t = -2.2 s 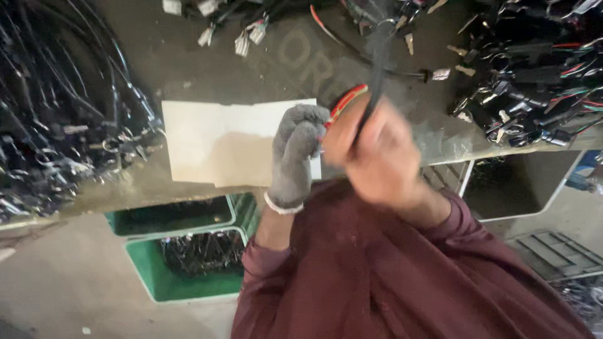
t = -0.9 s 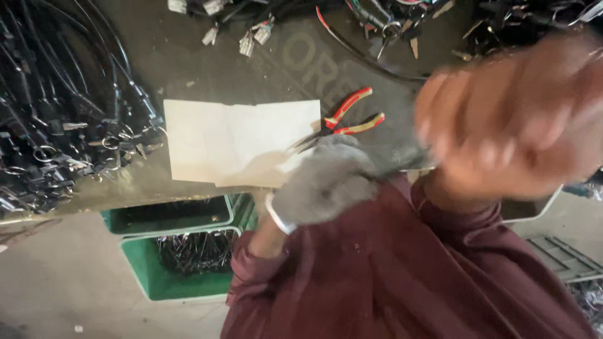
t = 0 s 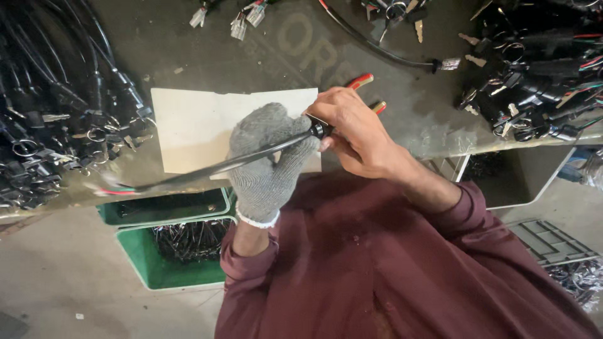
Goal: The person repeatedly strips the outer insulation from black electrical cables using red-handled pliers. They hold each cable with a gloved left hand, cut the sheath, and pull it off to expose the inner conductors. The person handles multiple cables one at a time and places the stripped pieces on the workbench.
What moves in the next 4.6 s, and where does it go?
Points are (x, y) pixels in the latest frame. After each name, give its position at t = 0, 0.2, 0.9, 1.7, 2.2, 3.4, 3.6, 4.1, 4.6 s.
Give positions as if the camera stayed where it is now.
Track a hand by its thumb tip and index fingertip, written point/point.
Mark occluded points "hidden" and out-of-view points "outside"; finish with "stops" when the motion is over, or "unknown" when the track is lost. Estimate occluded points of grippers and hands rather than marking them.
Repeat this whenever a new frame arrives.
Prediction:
red-handled pliers: (361, 92) (361, 92) (361, 92) (361, 92) (340, 108) (332, 132) (334, 134) (342, 141) (343, 148)
black cable with ignition switch: (240, 160) (239, 143) (231, 122) (234, 61) (292, 78) (309, 91) (313, 93) (323, 97) (346, 91)
left hand: (311, 142)/(298, 130) (310, 146)/(299, 130) (317, 144)/(317, 113) (305, 119)/(310, 103) (297, 127)/(302, 118) (329, 151)/(292, 114) (331, 156)/(294, 122) (338, 157)/(300, 123) (324, 149)/(307, 119)
right hand: (321, 143)/(315, 114) (321, 154)/(316, 119) (315, 134)/(316, 141) (319, 119)/(309, 108) (332, 128)/(345, 95) (330, 147)/(334, 119) (331, 147)/(340, 120) (343, 151)/(356, 129) (335, 155)/(348, 135)

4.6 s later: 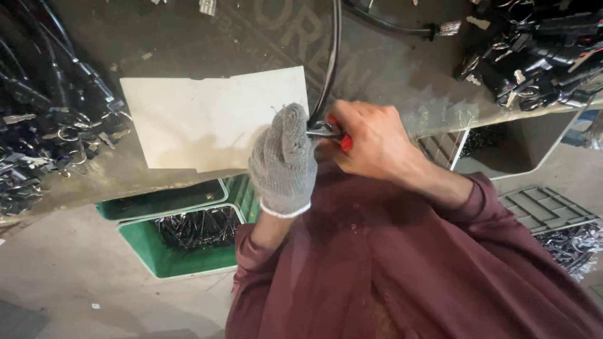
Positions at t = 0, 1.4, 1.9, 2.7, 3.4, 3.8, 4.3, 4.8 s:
red-handled pliers: (332, 133) (336, 55) stops
black cable with ignition switch: hidden hidden (255, 36) (209, 120) (387, 145) (263, 100) (232, 110) (229, 88)
left hand: (313, 134)/(292, 105) (316, 116)/(297, 71) (298, 157)/(302, 153) (271, 139)/(293, 129) (359, 153)/(349, 146) (283, 126)/(299, 110) (304, 121)/(278, 95) (315, 121)/(293, 91)

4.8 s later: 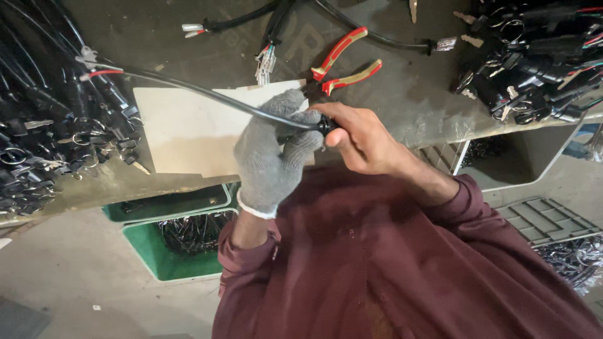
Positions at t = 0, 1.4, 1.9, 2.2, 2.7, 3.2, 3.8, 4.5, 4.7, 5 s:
red-handled pliers: (330, 79) (321, 81) (341, 123) (320, 135) (321, 132) (325, 129) (334, 129) (349, 72) stops
black cable with ignition switch: (231, 102) (207, 84) (305, 88) (328, 82) (289, 89) (326, 70) (341, 86) (93, 75) stops
left hand: (312, 135)/(291, 105) (253, 122)/(259, 99) (293, 157)/(299, 117) (295, 162)/(280, 109) (317, 152)/(271, 118) (291, 137)/(276, 110) (321, 173)/(308, 117) (216, 115)/(154, 90) (310, 108)/(285, 67) (354, 103)/(346, 68)
right hand: (327, 138)/(316, 112) (308, 126)/(320, 70) (327, 131)/(328, 109) (322, 123)/(323, 103) (318, 138)/(323, 115) (321, 138)/(332, 120) (316, 138)/(315, 117) unknown

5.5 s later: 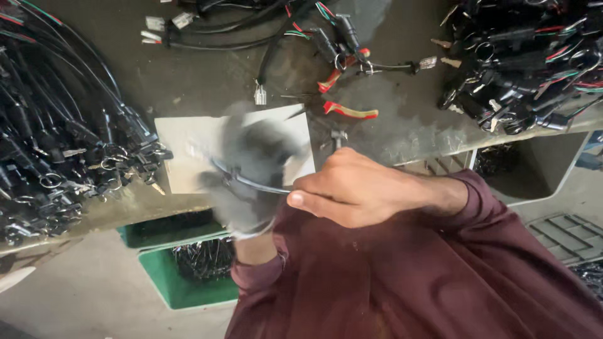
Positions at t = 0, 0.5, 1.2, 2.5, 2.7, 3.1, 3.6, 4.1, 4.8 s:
red-handled pliers: (332, 98) (332, 98) (332, 98) (332, 98) (332, 98) (332, 98) (332, 98) (327, 98) (304, 153)
black cable with ignition switch: (278, 190) (321, 158) (269, 116) (237, 141) (232, 122) (236, 149) (233, 117) (246, 94) (218, 94)
left hand: (239, 164)/(268, 136) (339, 181)/(333, 178) (270, 148)/(290, 137) (308, 148)/(291, 119) (312, 149)/(292, 122) (322, 156)/(321, 126) (314, 157)/(316, 148) (274, 148)/(276, 131) (282, 152)/(279, 141)
right hand: (306, 195)/(328, 200) (344, 172)/(337, 142) (354, 57)/(337, 42) (319, 150)/(313, 125) (323, 141)/(314, 129) (322, 148)/(320, 150) (318, 163)/(307, 152) (321, 118)/(330, 74) (333, 107)/(306, 150)

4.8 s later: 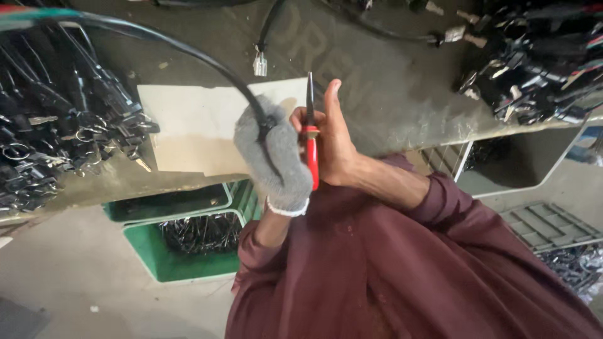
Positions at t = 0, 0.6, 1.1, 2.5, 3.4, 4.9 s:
red-handled pliers: (310, 137) (326, 118) (311, 136) (323, 142) (320, 134) (331, 93)
black cable with ignition switch: (212, 62) (302, 80) (324, 78) (333, 79) (341, 82) (127, 79)
left hand: (281, 132)/(278, 119) (283, 148)/(298, 131) (286, 183)/(274, 115) (305, 144)/(278, 115) (313, 156)/(286, 105) (291, 112)/(269, 76)
right hand: (338, 84)/(306, 130) (317, 126)/(310, 107) (307, 130)/(321, 109) (326, 151)/(333, 128) (323, 144)/(332, 127) unknown

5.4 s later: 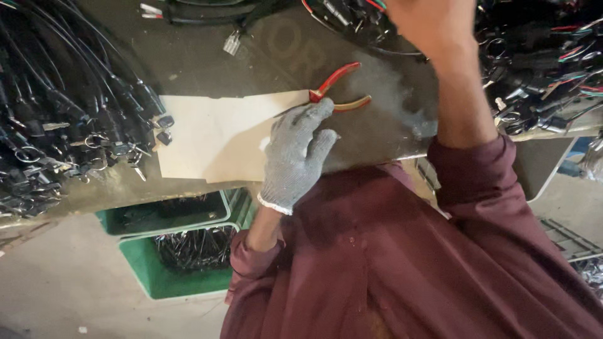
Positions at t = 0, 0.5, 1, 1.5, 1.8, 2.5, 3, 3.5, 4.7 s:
black cable with ignition switch: hidden (419, 14) (392, 69) (302, 166) (253, 136) (280, 103) (239, 128) (238, 165) (230, 139)
left hand: (333, 133)/(325, 102) (332, 136)/(328, 107) (343, 151)/(333, 130) (230, 168)/(250, 146) (305, 157)/(308, 165) (277, 120)/(290, 121) (281, 127)/(274, 112) (289, 139)/(283, 130) (295, 143)/(269, 116)

